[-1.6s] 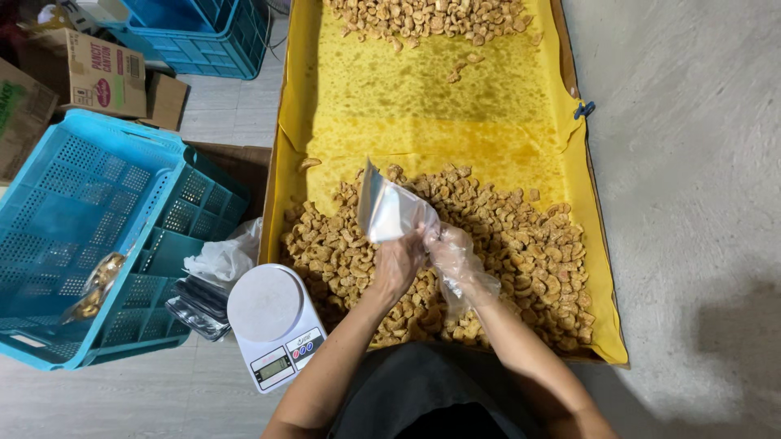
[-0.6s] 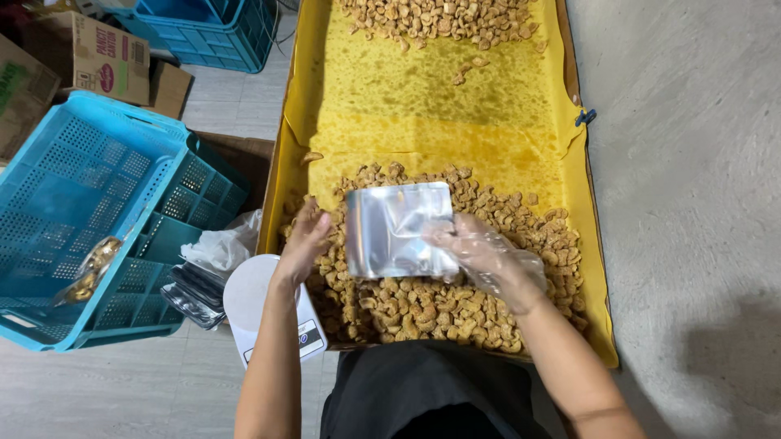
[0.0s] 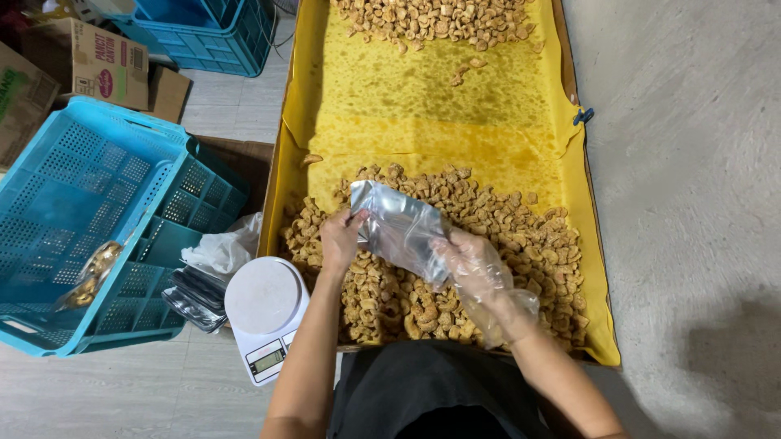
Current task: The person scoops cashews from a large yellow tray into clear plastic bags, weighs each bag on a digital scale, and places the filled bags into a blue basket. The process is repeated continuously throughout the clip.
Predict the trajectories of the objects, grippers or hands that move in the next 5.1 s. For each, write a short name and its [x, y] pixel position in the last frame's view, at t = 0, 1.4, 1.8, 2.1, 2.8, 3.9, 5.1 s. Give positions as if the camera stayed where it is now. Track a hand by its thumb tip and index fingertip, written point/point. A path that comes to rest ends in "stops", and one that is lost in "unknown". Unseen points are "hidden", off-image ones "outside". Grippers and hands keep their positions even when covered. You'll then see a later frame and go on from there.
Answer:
clear and silver plastic pouch: [399, 229] [418, 212] [381, 215] [392, 224] [404, 233] [444, 238] [425, 248]
left hand: [361, 217]/[361, 220] [386, 218]/[414, 190] [360, 231]/[372, 195] [369, 241]/[389, 204] [380, 249]/[401, 212] [458, 254]/[437, 216] [409, 261]/[420, 229]
right hand: [433, 253]/[430, 241] [451, 217]/[447, 192] [493, 257]/[535, 243] [444, 278]/[458, 250] [449, 278]/[454, 247] [504, 187]/[503, 172] [502, 259]/[521, 227]

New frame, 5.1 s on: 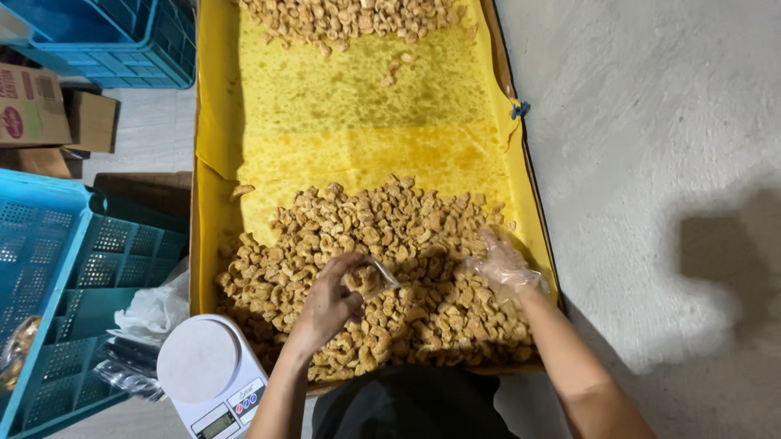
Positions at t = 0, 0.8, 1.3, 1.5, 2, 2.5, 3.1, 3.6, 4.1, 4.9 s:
clear and silver plastic pouch: [371, 279] [391, 279] [394, 272] [375, 281] [352, 280] [358, 273] [371, 255] [372, 267] [351, 271] [322, 282]
left hand: [355, 298]/[363, 259] [391, 295]/[383, 248] [380, 276]/[381, 249] [372, 284]/[366, 247] [336, 293]/[346, 256] [341, 288]/[354, 255] [365, 277]/[361, 236] [356, 283]/[363, 243] [333, 278]/[340, 236] [297, 288]/[305, 250]
right hand: [461, 264]/[477, 226] [447, 222]/[421, 207] [403, 230]/[394, 222] [495, 210]/[483, 199] [499, 217]/[511, 212] [441, 211]/[446, 201] [413, 213]/[399, 192] [375, 236]/[382, 204] [420, 213]/[424, 187] [436, 223]/[441, 210]

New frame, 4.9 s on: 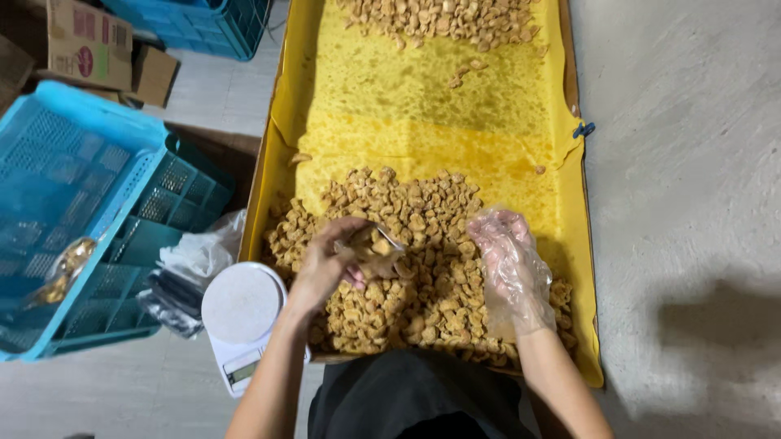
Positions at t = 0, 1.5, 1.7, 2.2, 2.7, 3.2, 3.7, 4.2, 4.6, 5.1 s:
clear and silver plastic pouch: [376, 252] [191, 317] [208, 300] [321, 204] [374, 170] [363, 136] [371, 153] [368, 206] [353, 237] [334, 257]
left hand: [354, 252]/[366, 220] [194, 344]/[149, 308] [204, 314]/[182, 320] [263, 170]/[259, 186] [349, 210]/[288, 119] [374, 198]/[301, 136] [367, 204]/[286, 128] [311, 165]/[328, 170] [318, 227]/[318, 215] [311, 252]/[312, 242]
right hand: [492, 222]/[497, 211] [426, 251]/[420, 237] [432, 243]/[415, 238] [393, 254]/[373, 232] [411, 237]/[398, 215] [402, 227]/[389, 207] [404, 226]/[385, 205] [409, 239]/[396, 218] [397, 256]/[387, 242] [411, 250]/[410, 254]

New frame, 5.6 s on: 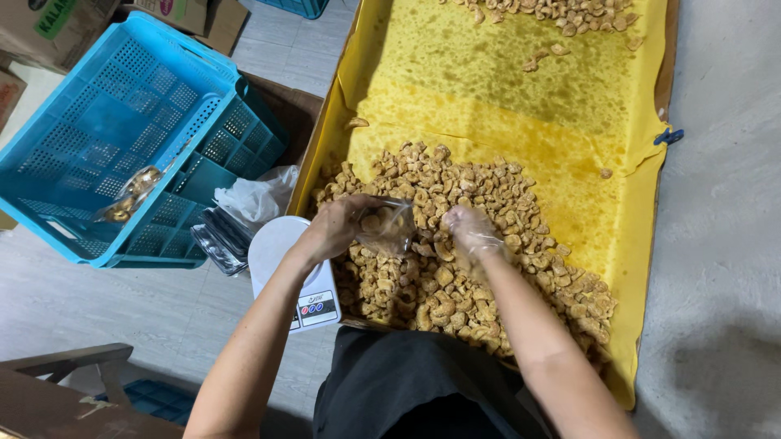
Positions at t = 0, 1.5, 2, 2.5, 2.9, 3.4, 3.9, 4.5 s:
clear and silver plastic pouch: [386, 227] [396, 228] [400, 228] [431, 299] [440, 310] [431, 302] [421, 309] [409, 300]
left hand: [369, 223]/[383, 205] [399, 217]/[399, 216] [405, 229]/[405, 214] [424, 244]/[428, 235] [436, 261]/[439, 246] [427, 231]/[426, 223] [447, 232]/[436, 231] [364, 248]/[349, 239]
right hand: [453, 216]/[449, 223] [421, 210]/[406, 196] [417, 211]/[413, 197] [471, 232]/[452, 205] [496, 254]/[465, 217] [493, 253]/[457, 229] [445, 237]/[442, 239] [431, 235]/[426, 227]

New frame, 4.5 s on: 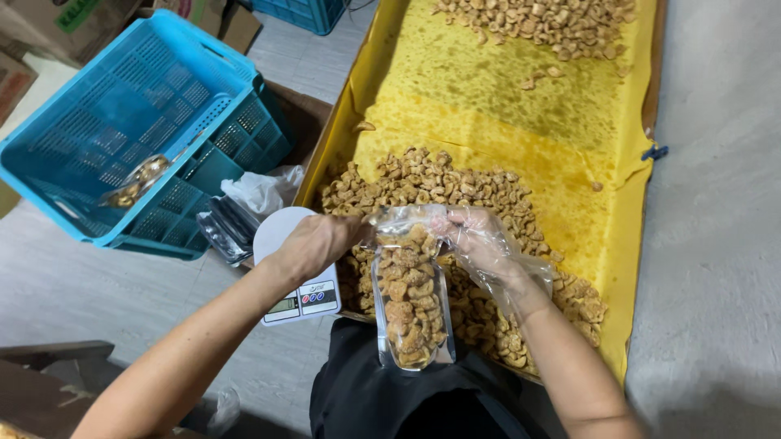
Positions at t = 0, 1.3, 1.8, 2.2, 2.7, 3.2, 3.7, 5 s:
clear and silver plastic pouch: [410, 288] [157, 141] [173, 187] [156, 196] [166, 199] [164, 191] [136, 204] hidden
left hand: [369, 236]/[354, 228] [143, 139]/[146, 127] [173, 165]/[159, 162] [146, 187]/[127, 196] [171, 202]/[157, 179] [174, 190]/[145, 163] [137, 186]/[104, 183] [224, 239]/[226, 240]
right hand: [434, 225]/[429, 219] [233, 159]/[237, 161] [235, 157]/[248, 164] [228, 158]/[240, 167] [248, 171]/[258, 179] [250, 166]/[263, 174] [249, 174]/[254, 179] [387, 204]/[382, 197]

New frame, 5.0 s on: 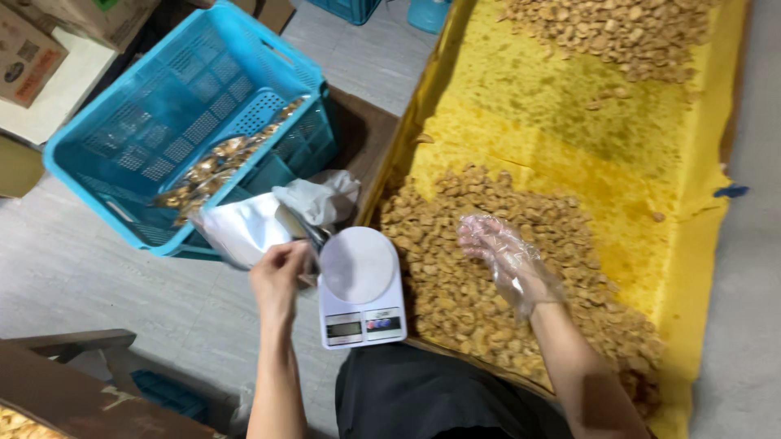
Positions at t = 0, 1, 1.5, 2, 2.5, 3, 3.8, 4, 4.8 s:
clear and silver plastic pouch: [254, 232] [547, 210] [521, 235] [551, 218] [538, 237] [544, 238] [557, 245] [573, 255] [567, 155]
left hand: [305, 251]/[304, 251] [521, 248]/[524, 250] [524, 266]/[550, 239] [535, 250]/[522, 199] [474, 208]/[467, 201] [494, 203]/[487, 186] [494, 202]/[491, 214] [485, 204]/[487, 219] [529, 180]/[570, 155]
right hand: [475, 231]/[465, 222] [555, 263]/[545, 257] [564, 251]/[551, 247] [579, 251]/[561, 236] [604, 271]/[589, 258] [589, 268]/[579, 279] [624, 289]/[606, 271] [659, 286]/[638, 266] [620, 179]/[607, 151]

